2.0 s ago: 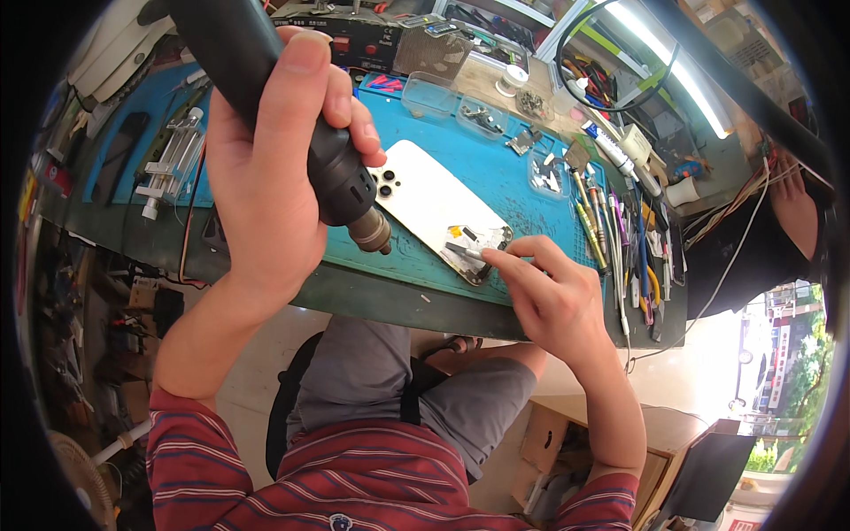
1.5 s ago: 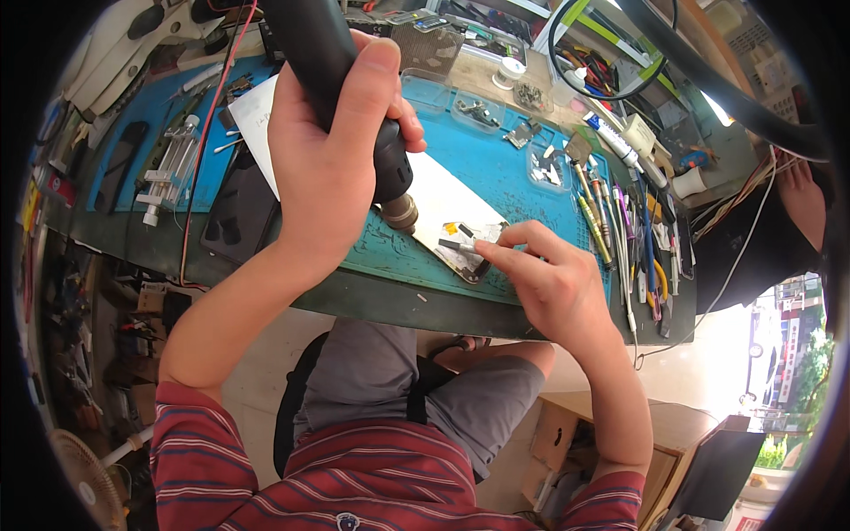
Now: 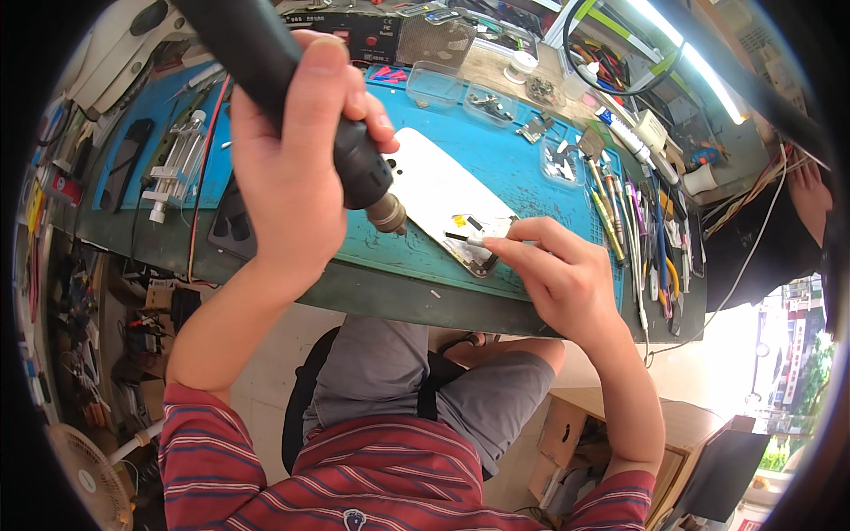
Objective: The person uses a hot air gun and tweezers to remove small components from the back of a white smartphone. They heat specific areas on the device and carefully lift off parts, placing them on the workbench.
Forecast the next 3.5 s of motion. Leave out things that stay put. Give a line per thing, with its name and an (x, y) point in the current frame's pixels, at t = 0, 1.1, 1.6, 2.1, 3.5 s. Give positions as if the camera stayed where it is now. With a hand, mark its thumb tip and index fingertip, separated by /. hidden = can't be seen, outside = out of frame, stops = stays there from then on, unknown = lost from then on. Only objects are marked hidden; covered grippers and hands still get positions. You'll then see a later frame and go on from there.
black hot air gun: (295, 96) (243, 248) (318, 271) (175, 214) (370, 76)
yellow-handled craft knife: (483, 246) (469, 305) (443, 365) (567, 135) (485, 244)
left hand: (323, 53)/(335, 45) (331, 296)/(302, 244) (395, 301)/(397, 254) (259, 224)/(261, 164) (449, 61)/(437, 50)
right hand: (524, 262)/(496, 241) (461, 326)/(439, 291) (455, 307)/(436, 298) (577, 145)/(573, 132) (510, 262)/(493, 245)

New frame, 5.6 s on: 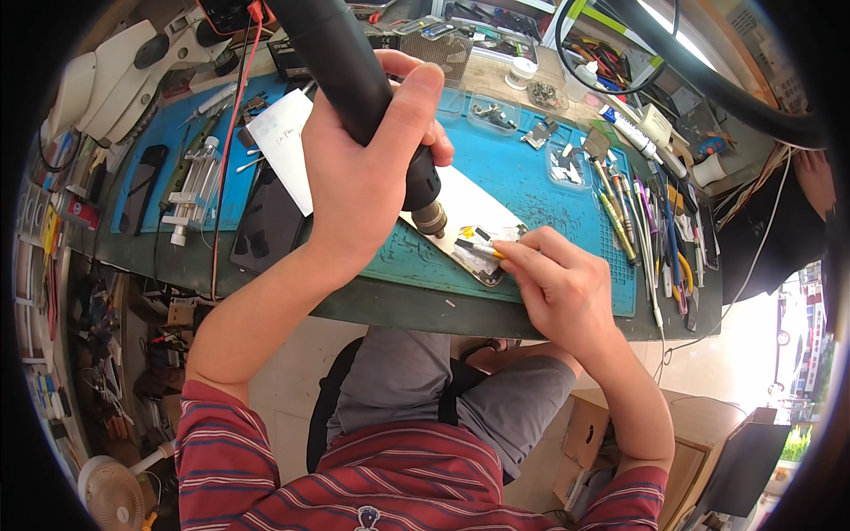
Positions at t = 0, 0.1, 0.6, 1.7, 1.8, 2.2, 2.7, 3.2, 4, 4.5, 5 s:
black hot air gun: (361, 100) (362, 99) (356, 100) (121, 274) (115, 279) (104, 316) (117, 307) (122, 301) (132, 295) stops
yellow-handled craft knife: (495, 252) (496, 252) (494, 257) (472, 232) (472, 229) (463, 225) (462, 193) (592, 150) (468, 296) (468, 287) (462, 293)
left hand: (430, 79)/(422, 67) (430, 79)/(422, 66) (426, 79)/(415, 66) (118, 221)/(152, 181) (112, 234)/(142, 194) (99, 278)/(115, 247) (116, 268)/(134, 239) (127, 265)/(144, 238) (143, 261)/(161, 239) stops
right hand: (513, 265)/(506, 247) (512, 266)/(505, 248) (511, 265)/(507, 251) (483, 246)/(473, 219) (482, 245)/(471, 216) (472, 238)/(460, 214) (472, 197)/(474, 188) (591, 155)/(592, 150) (468, 270)/(464, 237) (464, 279)/(463, 234) (468, 269)/(456, 237)

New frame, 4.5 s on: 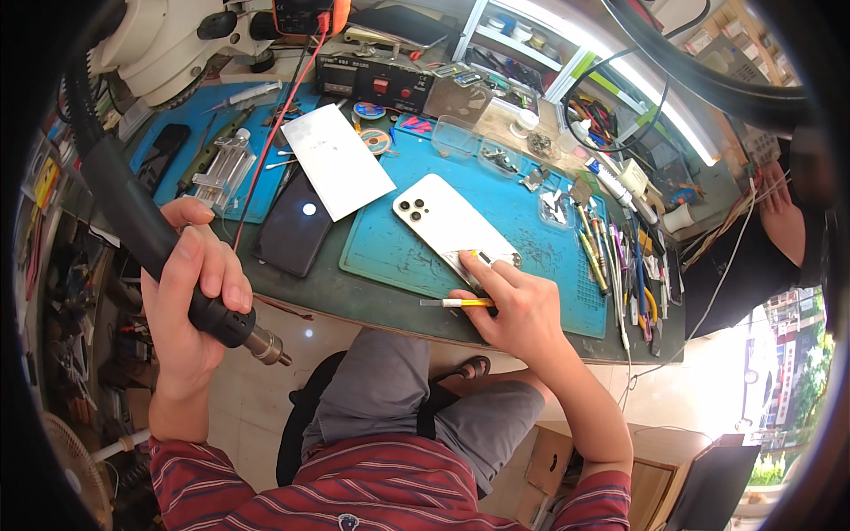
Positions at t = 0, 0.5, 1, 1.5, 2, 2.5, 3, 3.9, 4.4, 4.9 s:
black hot air gun: (162, 258) (162, 252) (164, 250) (184, 236) (256, 159) (256, 149) (272, 144) (498, 127) (495, 123) (493, 122)
yellow-handled craft knife: (465, 303) (459, 307) (500, 285) (523, 264) (537, 260) (524, 265) stops
white smartphone: (452, 230) (452, 230) (452, 230) (475, 250) stops
left hand: (184, 227)/(205, 208) (186, 228)/(206, 204) (186, 224)/(209, 202) (208, 206)/(236, 184) (246, 48)/(322, 29) (255, 51)/(322, 34) (277, 59)/(338, 44) (548, 126)/(534, 121) (542, 125)/(532, 120) (539, 124)/(528, 119)
right hand: (462, 295)/(466, 256) (466, 287)/(460, 258) (474, 299)/(525, 221) (527, 284)/(522, 205) (561, 293)/(550, 270) (545, 297)/(534, 268) (542, 299)/(531, 267) (541, 292)/(532, 265) stops

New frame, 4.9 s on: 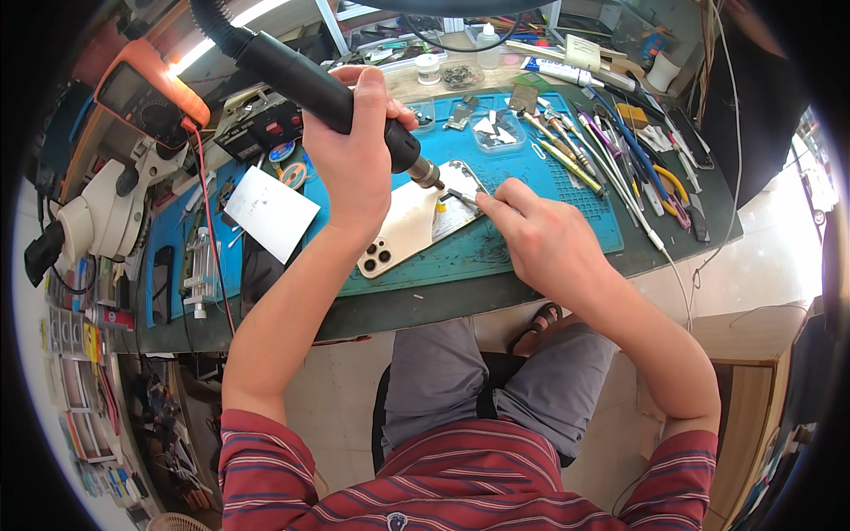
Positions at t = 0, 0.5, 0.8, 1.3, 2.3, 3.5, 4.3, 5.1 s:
black hot air gun: (335, 106) (335, 106) (335, 106) (263, 116) (132, 312) (225, 130) (337, 102) (333, 102)
yellow-handled craft knife: (477, 207) (478, 206) (477, 204) (481, 192) (494, 80) (480, 187) (481, 186) (478, 180)
left hand: (376, 74)/(372, 75) (375, 74)/(374, 75) (374, 74)/(373, 76) (298, 79)/(299, 79) (136, 283)/(154, 252) (244, 80)/(252, 77) (370, 69)/(365, 67) (366, 69)/(361, 67)
right hand: (513, 226)/(492, 201) (510, 224)/(492, 202) (512, 224)/(492, 200) (508, 212)/(490, 193) (476, 106)/(484, 105) (513, 200)/(492, 185) (512, 197)/(489, 184) (515, 195)/(488, 179)

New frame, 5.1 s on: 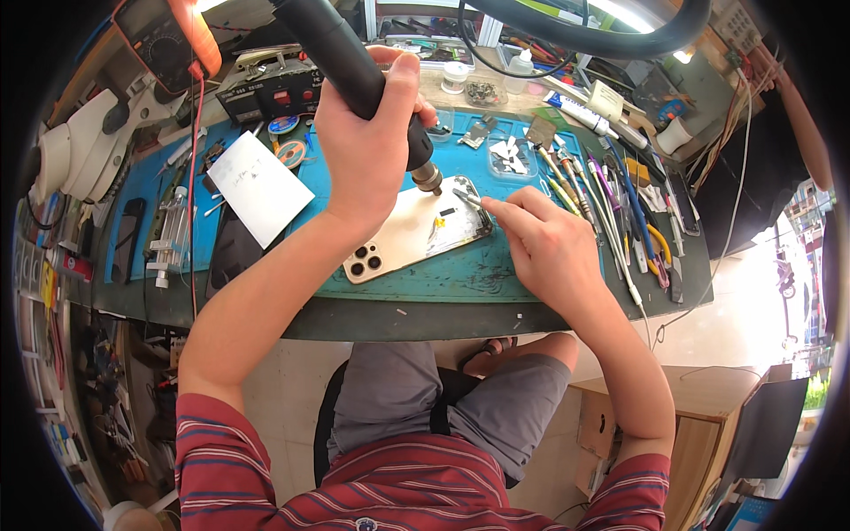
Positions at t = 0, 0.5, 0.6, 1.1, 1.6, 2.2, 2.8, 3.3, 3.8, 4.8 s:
black hot air gun: (364, 88) (367, 88) (370, 88) (367, 89) (252, 121) (137, 237) (136, 242) (123, 207) (288, 81) (370, 92)
yellow-handled craft knife: (482, 203) (480, 206) (482, 207) (480, 205) (488, 192) (549, 154) (519, 146) (515, 194) (488, 194) (478, 200)
left hand: (411, 62)/(404, 59) (417, 65)/(406, 61) (418, 66)/(408, 62) (418, 65)/(410, 60) (293, 74)/(298, 71) (155, 183)/(182, 153) (155, 196)/(180, 167) (129, 139)/(171, 99) (339, 34)/(334, 31) (418, 66)/(402, 62)
right hand: (515, 227)/(492, 205) (508, 225)/(488, 208) (508, 225)/(487, 207) (512, 227)/(485, 205) (511, 205)/(496, 187) (554, 154)/(556, 154) (527, 151)/(535, 148) (525, 214)/(509, 180) (511, 210)/(498, 196) (504, 227)/(489, 204)

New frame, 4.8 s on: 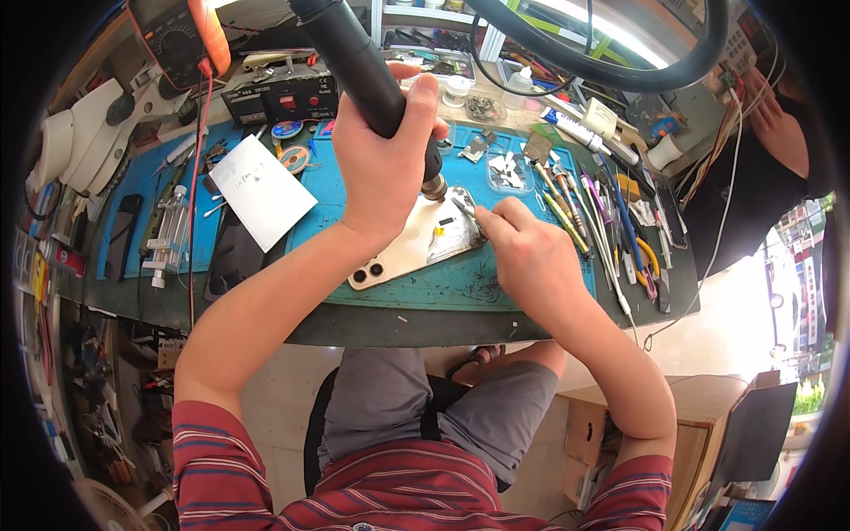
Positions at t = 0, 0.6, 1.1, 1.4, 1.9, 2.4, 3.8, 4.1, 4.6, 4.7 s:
black hot air gun: (381, 104) (381, 102) (382, 103) (382, 102) (384, 103) (383, 102) (130, 317) (135, 310) (168, 206) (192, 176)
yellow-handled craft knife: (475, 212) (469, 211) (468, 212) (468, 212) (467, 211) (465, 209) (479, 213) (486, 249) (503, 233) (501, 230)
left hand: (430, 81)/(413, 76) (433, 82)/(413, 74) (430, 81)/(416, 74) (430, 81)/(414, 74) (430, 82)/(416, 75) (429, 81)/(413, 76) (156, 302)/(168, 264) (164, 293)/(178, 252) (187, 144)/(227, 115) (213, 110)/(252, 83)
right hand: (501, 238)/(487, 216) (496, 237)/(482, 213) (497, 237)/(483, 213) (495, 238)/(482, 214) (493, 238)/(476, 216) (488, 239)/(478, 212) (474, 238)/(462, 160) (462, 285)/(464, 195) (539, 258)/(514, 232) (538, 255)/(514, 228)

